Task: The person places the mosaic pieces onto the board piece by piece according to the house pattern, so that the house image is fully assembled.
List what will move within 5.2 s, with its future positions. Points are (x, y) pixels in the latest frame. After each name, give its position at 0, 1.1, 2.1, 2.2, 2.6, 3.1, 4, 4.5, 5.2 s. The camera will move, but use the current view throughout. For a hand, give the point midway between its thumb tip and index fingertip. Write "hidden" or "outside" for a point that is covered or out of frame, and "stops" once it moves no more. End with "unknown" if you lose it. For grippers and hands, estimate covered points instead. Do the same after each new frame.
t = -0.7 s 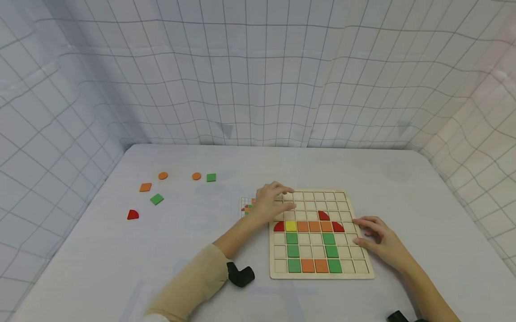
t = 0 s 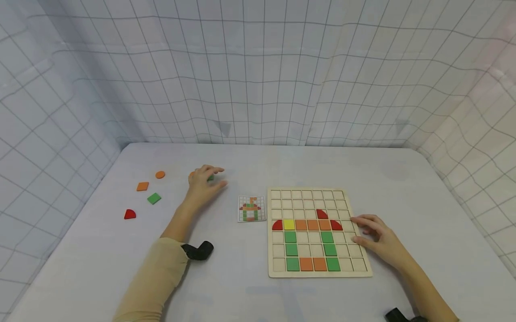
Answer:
green square tile: (210, 178) (210, 176) (240, 176) (247, 179) (277, 193) (304, 206) (311, 213) stops
left hand: (218, 177) (200, 177) (231, 179) (238, 181) (268, 195) (296, 208) (303, 213) (303, 213) (260, 192)

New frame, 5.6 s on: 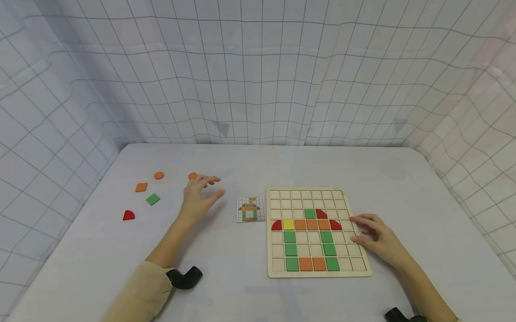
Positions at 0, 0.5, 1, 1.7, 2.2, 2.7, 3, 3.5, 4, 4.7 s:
green square tile: (153, 199) (153, 199) (153, 199) (153, 198) (172, 188) (224, 186) (254, 192) (287, 204) (298, 211) (299, 213)
left hand: (214, 186) (164, 191) (144, 200) (143, 200) (164, 190) (215, 188) (245, 195) (279, 205) (290, 212) (291, 214)

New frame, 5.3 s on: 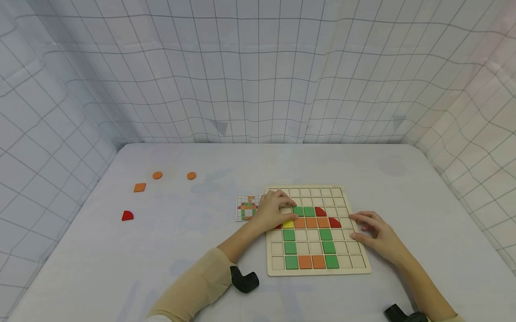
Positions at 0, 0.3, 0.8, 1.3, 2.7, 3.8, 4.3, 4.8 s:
left hand: (290, 212) (289, 211) (252, 194) (187, 196) (117, 215) (120, 217) (123, 215) (124, 215)

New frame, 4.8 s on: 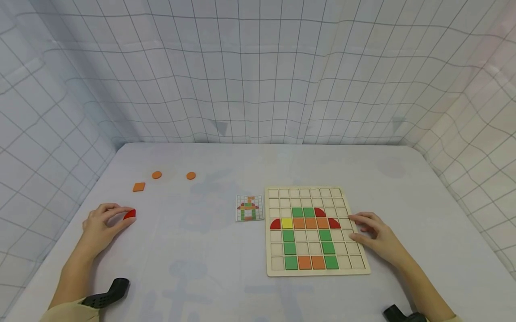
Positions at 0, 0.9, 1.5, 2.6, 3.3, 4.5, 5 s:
red quarter-circle tile: (130, 214) (185, 191) (246, 193) (286, 211) stops
left hand: (124, 215) (180, 192) (242, 194) (282, 211) (283, 212) (242, 182) (161, 177)

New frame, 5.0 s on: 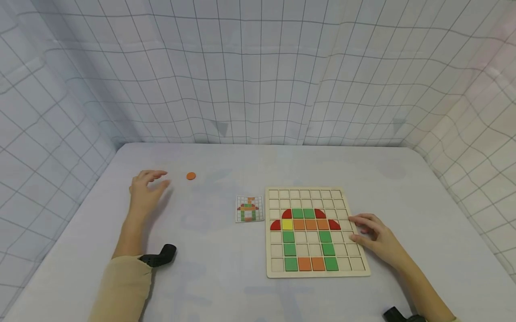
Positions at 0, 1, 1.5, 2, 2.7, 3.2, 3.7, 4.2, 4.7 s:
orange square tile: (139, 187) (139, 187) (141, 187) (147, 181) (205, 170) (252, 177) (284, 187) (298, 196) (306, 201)
left hand: (161, 177) (129, 186) (130, 188) (137, 182) (196, 172) (242, 178) (275, 188) (290, 196) (297, 201)

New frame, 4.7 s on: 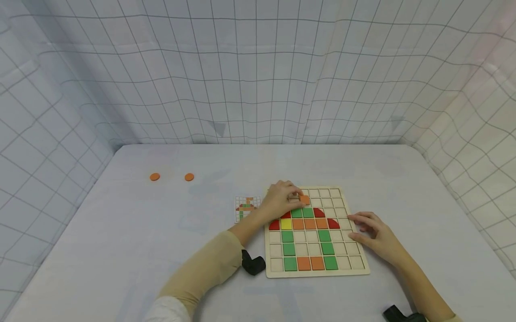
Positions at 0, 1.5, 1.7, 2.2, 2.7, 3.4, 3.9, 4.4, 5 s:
orange round tile: (189, 177) (189, 177) (189, 177) (189, 177) (189, 177) (188, 177) (208, 168) (247, 169) (287, 180)
left hand: (296, 201) (292, 197) (275, 187) (224, 173) (186, 174) (182, 177) (201, 170) (240, 170) (280, 182)

